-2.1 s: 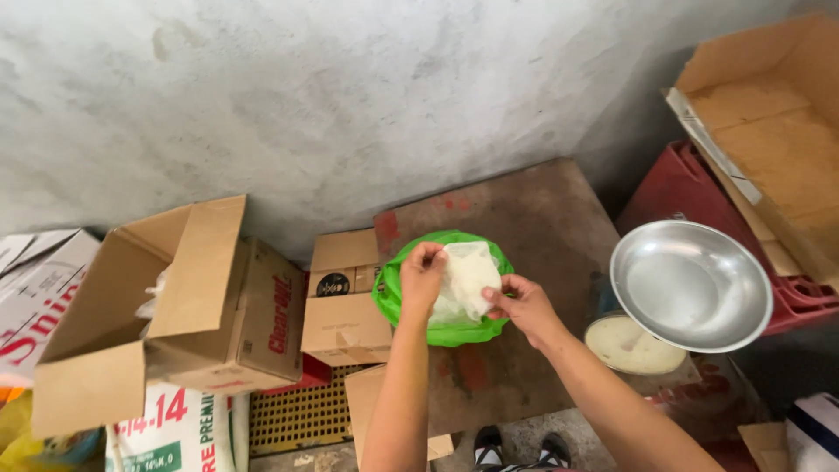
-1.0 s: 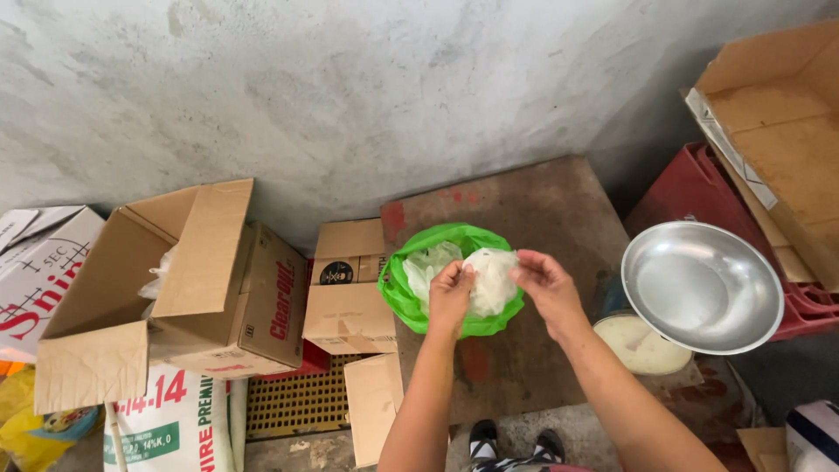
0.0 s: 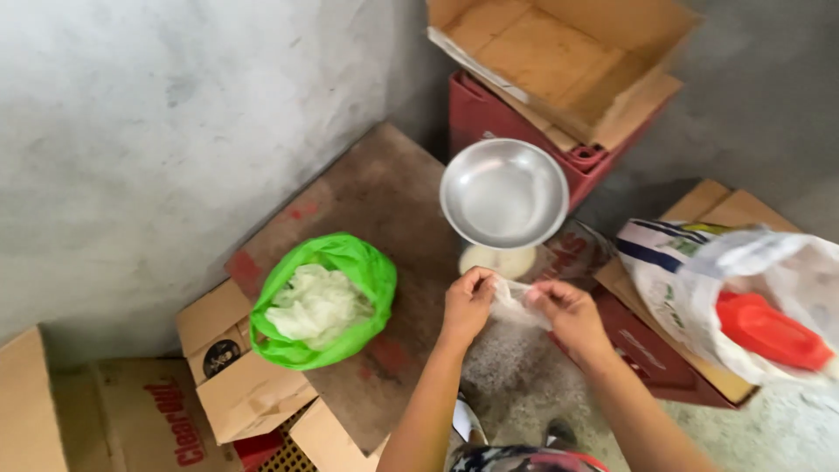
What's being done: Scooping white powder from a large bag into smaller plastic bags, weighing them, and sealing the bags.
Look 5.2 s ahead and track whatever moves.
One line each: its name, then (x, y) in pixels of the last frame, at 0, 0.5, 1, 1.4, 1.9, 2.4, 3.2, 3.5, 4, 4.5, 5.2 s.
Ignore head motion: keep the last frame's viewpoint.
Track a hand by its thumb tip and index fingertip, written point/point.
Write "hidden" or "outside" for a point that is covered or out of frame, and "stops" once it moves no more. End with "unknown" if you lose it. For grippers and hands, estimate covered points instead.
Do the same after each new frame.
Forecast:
small clear plastic bag: (515, 303) (604, 320) (637, 321) (599, 355) (572, 344) (572, 324) (586, 270) (549, 186) (503, 163) (510, 187) (504, 199)
left hand: (494, 282)/(496, 282) (568, 320)/(565, 304) (632, 306)/(626, 316) (556, 313)/(554, 303) (547, 323)/(553, 321) (543, 326)/(536, 320) (542, 282)/(558, 264) (516, 204)/(511, 175) (493, 189)/(479, 159) (513, 214)/(494, 177) (658, 243)/(647, 210)
right hand: (529, 294)/(525, 292) (650, 298)/(644, 301) (659, 342)/(650, 332) (649, 344)/(646, 340) (595, 346)/(606, 339) (617, 305)/(604, 300) (640, 253)/(626, 237) (600, 186)/(592, 168) (541, 178)/(522, 124) (545, 197)/(516, 154) (723, 267)/(722, 244)

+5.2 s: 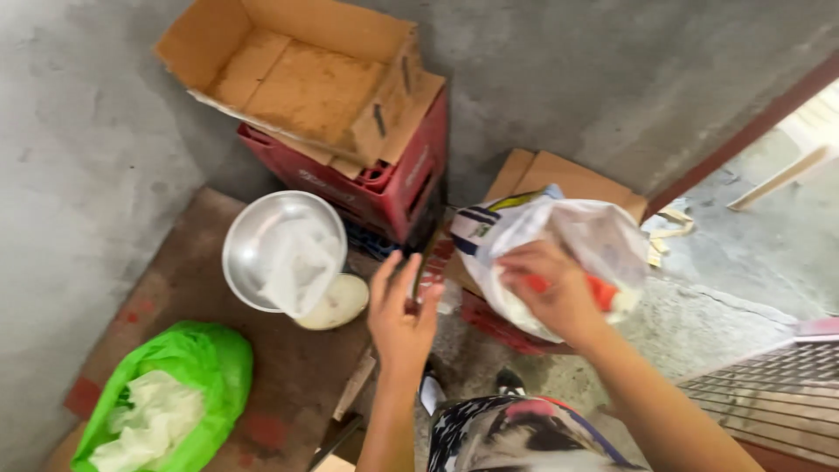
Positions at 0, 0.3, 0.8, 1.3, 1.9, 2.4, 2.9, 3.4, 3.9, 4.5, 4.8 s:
small clear plastic bag: (300, 269) (300, 269) (300, 269) (300, 269) (300, 269) (300, 269) (300, 269) (300, 269) (300, 269) (322, 265) (331, 255)
red plastic scoop: (577, 287) (571, 277) (598, 269) (541, 250) (577, 281) (565, 275) (570, 263) (551, 264) (590, 290) (534, 269) (390, 255)
left hand: (436, 285)/(415, 258) (531, 278)/(515, 252) (514, 254)/(509, 246) (508, 243)/(498, 243) (508, 254)/(498, 246) (507, 256)/(502, 250) (511, 259)/(503, 255) (518, 260)/(512, 253) (513, 260)/(505, 254) (323, 299)/(313, 286) (309, 277)/(285, 271)
right hand: (503, 285)/(495, 265) (587, 290)/(585, 266) (609, 267)/(613, 266) (543, 252)/(563, 246) (580, 286)/(587, 284) (566, 277)/(586, 274) (571, 270)/(589, 272) (554, 264)/(572, 266) (612, 293)/(616, 294) (565, 269)/(575, 257) (407, 252)/(425, 236)

